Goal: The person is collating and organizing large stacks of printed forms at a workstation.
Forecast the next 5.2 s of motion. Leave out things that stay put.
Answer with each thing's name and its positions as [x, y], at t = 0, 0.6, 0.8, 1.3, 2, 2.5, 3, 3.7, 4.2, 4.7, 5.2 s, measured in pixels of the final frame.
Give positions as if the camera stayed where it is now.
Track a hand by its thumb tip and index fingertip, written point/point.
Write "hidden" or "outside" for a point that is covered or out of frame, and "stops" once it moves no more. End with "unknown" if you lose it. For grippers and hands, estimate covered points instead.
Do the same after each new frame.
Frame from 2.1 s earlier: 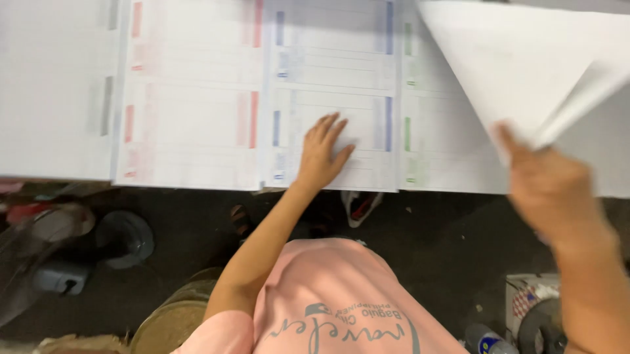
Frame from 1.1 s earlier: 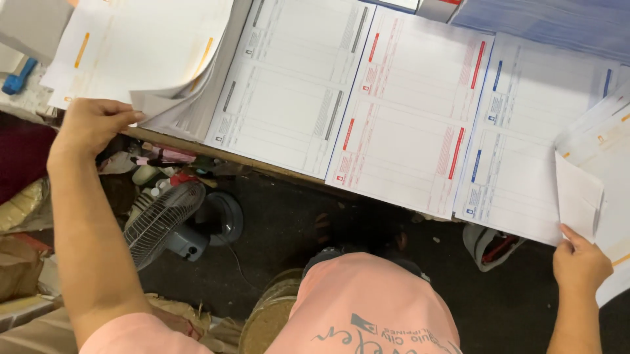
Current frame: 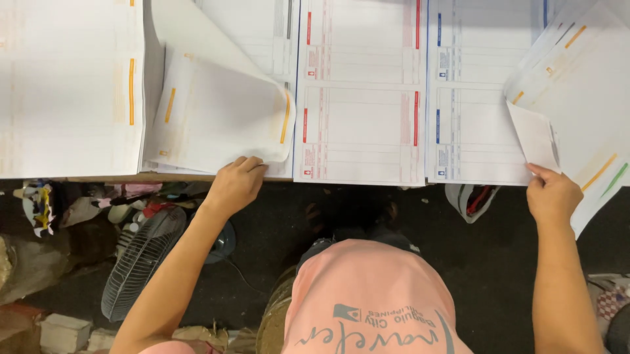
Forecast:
collated bundle of printed forms: [581, 113] [583, 107] [583, 106] [607, 129] [603, 138] outside outside outside outside outside outside
orange-topped set of forms: [222, 98] [234, 77] [234, 76] [307, 88] [377, 88] [467, 95] [533, 104] [552, 107] [612, 104] outside hidden
left hand: [264, 179]/[266, 169] [261, 170]/[259, 166] [256, 165]/[250, 162] [364, 174]/[388, 162] [384, 146]/[380, 145] [482, 183]/[510, 170] [529, 185]/[521, 179] [543, 185]/[536, 180] [568, 180]/[591, 175] [611, 199]/outside [628, 203]/outside
right hand: [538, 179]/[530, 169] [538, 173]/[531, 165] [540, 174]/[531, 165] [545, 184]/[539, 173] [549, 183]/[546, 170] outside outside outside outside unknown

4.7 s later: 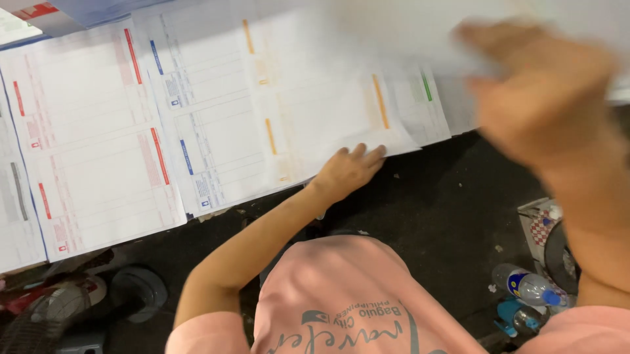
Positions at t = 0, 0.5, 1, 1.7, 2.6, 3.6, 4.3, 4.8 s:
collated bundle of printed forms: [376, 83] [355, 76] [368, 74] [364, 73] [321, 109] [303, 115] [306, 111] [301, 110]
left hand: [358, 170]/[375, 160] [365, 171]/[370, 162] [275, 153]/[254, 132] [273, 155]/[251, 134] [147, 196]/[127, 186] outside outside [13, 285]/[11, 271]

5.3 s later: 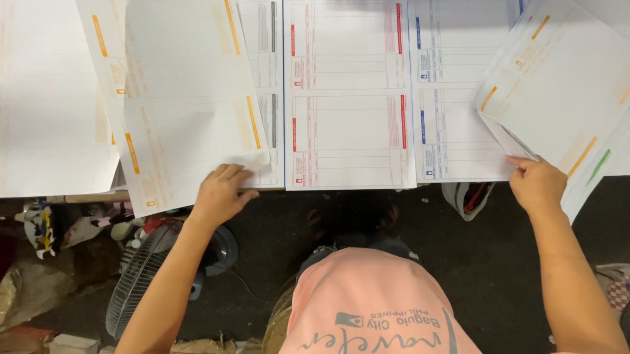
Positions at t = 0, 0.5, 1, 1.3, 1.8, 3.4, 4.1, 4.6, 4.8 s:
collated bundle of printed forms: [561, 98] [568, 100] [584, 127] [569, 137] [584, 131] hidden outside outside outside
orange-topped set of forms: [182, 98] [181, 103] [319, 109] [327, 108] [359, 102] [555, 150] hidden hidden hidden
left hand: [250, 187]/[249, 175] [230, 169]/[227, 172] [375, 185]/[391, 175] [388, 189]/[390, 185] [413, 174]/[418, 171] outside outside [611, 175]/[612, 172] outside
right hand: [520, 172]/[510, 163] [520, 170]/[512, 163] [527, 178]/[522, 169] [526, 180]/[521, 169] [543, 178]/[536, 164] unknown

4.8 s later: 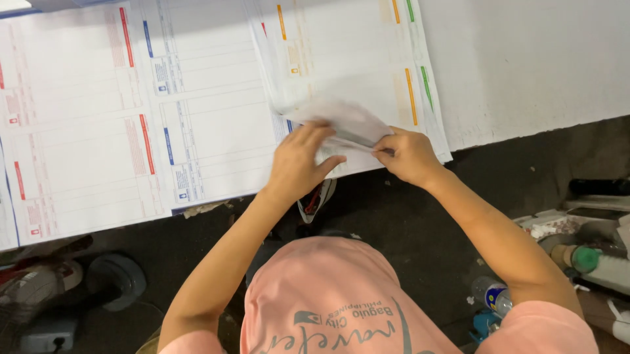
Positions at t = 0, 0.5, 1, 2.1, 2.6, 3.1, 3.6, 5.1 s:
collated bundle of printed forms: [354, 74] [338, 6] [307, 123] [281, 120] [268, 121] [268, 123] [284, 128] [314, 126]
left hand: [336, 158]/[331, 140] [168, 220]/[159, 205] outside outside outside outside [40, 242]/[48, 224] [43, 230]/[37, 237]
right hand: [374, 156]/[377, 153] [400, 103]/[392, 73] [302, 177]/[295, 167] [286, 186]/[280, 175] [270, 185]/[262, 175] [267, 184]/[259, 174] [268, 185]/[259, 172] [299, 182]/[290, 165]

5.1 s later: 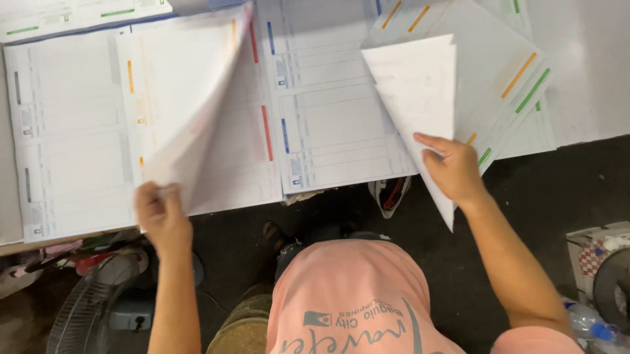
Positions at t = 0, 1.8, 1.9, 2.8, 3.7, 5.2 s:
collated bundle of printed forms: [453, 93] hidden hidden [487, 34] [465, 71] [404, 115]
orange-topped set of forms: [182, 108] [369, 93] [398, 87] hidden hidden hidden
left hand: [179, 185]/[175, 190] [423, 172]/[447, 155] [441, 171]/[460, 159] [452, 168]/[458, 148] [345, 156]/[322, 128] outside

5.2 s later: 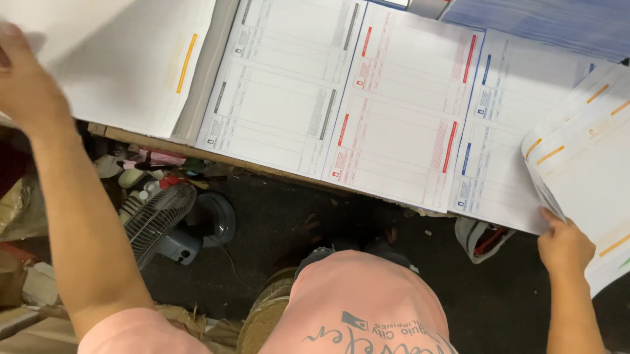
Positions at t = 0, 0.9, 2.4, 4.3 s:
collated bundle of printed forms: [586, 167] [597, 157] [629, 196] hidden
orange-topped set of forms: [59, 25] [262, 75] [406, 106] [605, 171]
left hand: [48, 38]/[50, 47] [265, 144]/[257, 146] [409, 156]/[400, 161] [628, 247]/outside
right hand: [554, 231]/[544, 214] [542, 216]/[533, 199] [559, 228]/[551, 209] unknown

